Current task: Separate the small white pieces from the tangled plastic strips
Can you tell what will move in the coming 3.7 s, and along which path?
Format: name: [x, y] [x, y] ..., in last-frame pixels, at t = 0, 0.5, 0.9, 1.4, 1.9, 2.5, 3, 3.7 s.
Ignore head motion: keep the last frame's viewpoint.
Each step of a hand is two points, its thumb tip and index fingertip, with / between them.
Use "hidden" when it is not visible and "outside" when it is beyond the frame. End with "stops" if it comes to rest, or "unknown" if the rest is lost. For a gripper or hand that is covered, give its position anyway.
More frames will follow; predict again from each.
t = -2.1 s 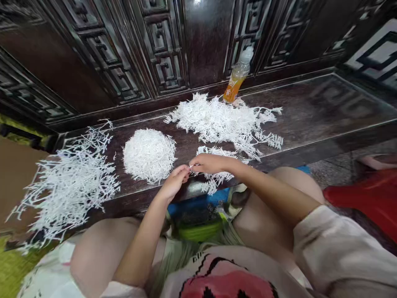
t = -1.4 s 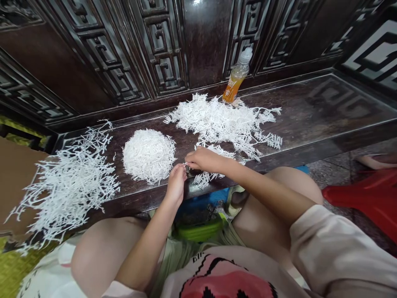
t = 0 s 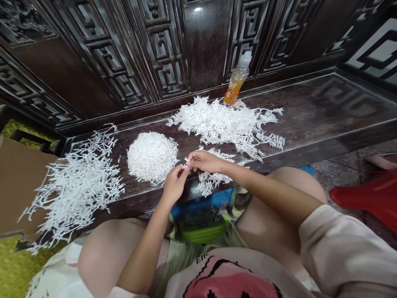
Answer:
white branched plastic strip: [214, 172] [211, 174] [214, 177] [214, 177] [215, 176] [212, 175] [211, 181] [209, 175]
left hand: [189, 169]/[189, 174] [179, 163]/[182, 173] [139, 160]/[144, 162] [155, 163]/[150, 160] [192, 167]/[194, 173] [184, 165]/[185, 171] [172, 165]/[172, 168] [155, 159]/[147, 153]
right hand: [186, 164]/[189, 166] [183, 165]/[186, 172] [194, 158]/[197, 167] [192, 169]/[193, 177] [192, 167]/[195, 173] [191, 167]/[197, 171] [192, 165]/[199, 169] [194, 157]/[191, 164]

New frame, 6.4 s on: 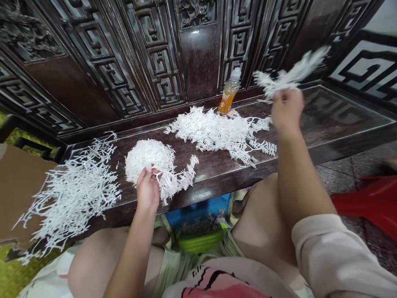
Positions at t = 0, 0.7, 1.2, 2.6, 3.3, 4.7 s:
white branched plastic strip: [176, 180] [190, 190] [187, 188] [192, 193] [193, 187] [197, 195]
left hand: [153, 168]/[149, 168] [179, 172]/[175, 173] [176, 169]/[173, 168] [178, 170]/[181, 179] [164, 167]/[168, 174] [185, 173]/[186, 178]
right hand: [277, 98]/[272, 101] [185, 173]/[174, 161] [182, 167]/[182, 166] [184, 170]/[185, 175] [191, 158]/[193, 163] [189, 165]/[190, 170]

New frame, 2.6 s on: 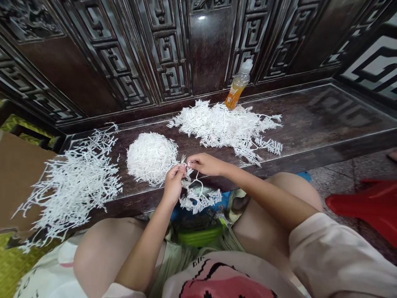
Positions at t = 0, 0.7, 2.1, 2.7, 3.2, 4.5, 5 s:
white branched plastic strip: [197, 189] [197, 183] [201, 191] [202, 190] [208, 149] [195, 159] [194, 158]
left hand: [183, 165]/[185, 174] [169, 161]/[172, 168] [189, 169]/[191, 173] [186, 168]/[188, 172] [169, 168]/[173, 173] [192, 169]/[193, 173] [190, 169]/[193, 176]
right hand: [189, 166]/[190, 170] [196, 153]/[198, 158] [194, 160]/[194, 166] [191, 160]/[189, 164] [210, 137]/[212, 141] [191, 169]/[192, 170] [191, 174]/[193, 176]

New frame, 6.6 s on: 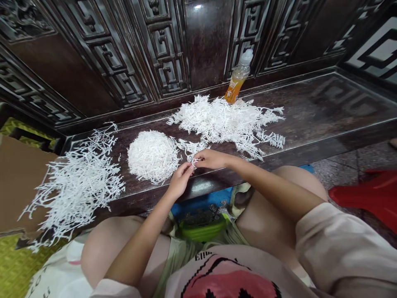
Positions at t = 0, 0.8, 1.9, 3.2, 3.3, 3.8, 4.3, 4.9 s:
white branched plastic strip: [192, 152] [193, 155] [200, 147] [193, 154] [193, 155] [192, 155] [196, 150] [190, 154]
left hand: [194, 166]/[196, 167] [187, 171]/[188, 178] [202, 179]/[199, 177] [193, 166]/[194, 162] [196, 168]/[196, 168] [189, 169]/[189, 178] [147, 152]/[143, 148] [194, 167]/[192, 163]
right hand: [195, 165]/[199, 168] [192, 169]/[194, 175] [209, 131]/[218, 136] [195, 157]/[197, 164] [193, 161]/[196, 167] [192, 161]/[197, 166] [203, 139]/[206, 144] [188, 156]/[192, 160]

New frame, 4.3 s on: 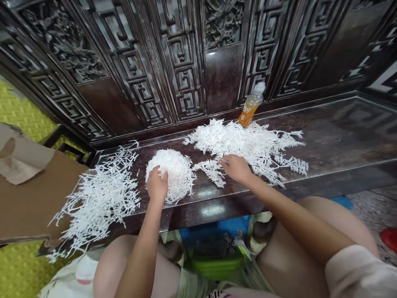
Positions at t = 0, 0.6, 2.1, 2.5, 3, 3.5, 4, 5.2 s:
white branched plastic strip: [212, 171] [207, 175] [214, 193] [210, 192] [216, 187] [219, 195] [215, 209] [226, 207]
left hand: [165, 170]/[162, 165] [210, 189]/[208, 184] [208, 189]/[209, 195] [207, 187]/[210, 192] [204, 187]/[207, 191] [220, 202]/[215, 198] [197, 183]/[204, 182] [214, 194]/[210, 186]
right hand: [219, 161]/[222, 165] [205, 177]/[209, 182] [228, 156]/[227, 150] [213, 182]/[209, 180] [221, 175]/[221, 178] [218, 167]/[222, 174] [210, 178]/[212, 186] [211, 185]/[211, 188]

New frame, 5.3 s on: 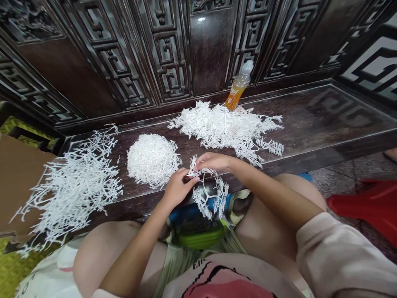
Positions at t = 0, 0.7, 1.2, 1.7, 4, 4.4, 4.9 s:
left hand: [198, 177]/[195, 177] [190, 170]/[193, 179] [185, 167]/[188, 177] [156, 159]/[161, 160] [194, 173]/[194, 182] [190, 176]/[191, 185] [190, 179]/[184, 186]
right hand: [195, 169]/[196, 172] [193, 172]/[195, 177] [191, 171]/[196, 175] [201, 169]/[204, 174] [193, 169]/[196, 179] stops

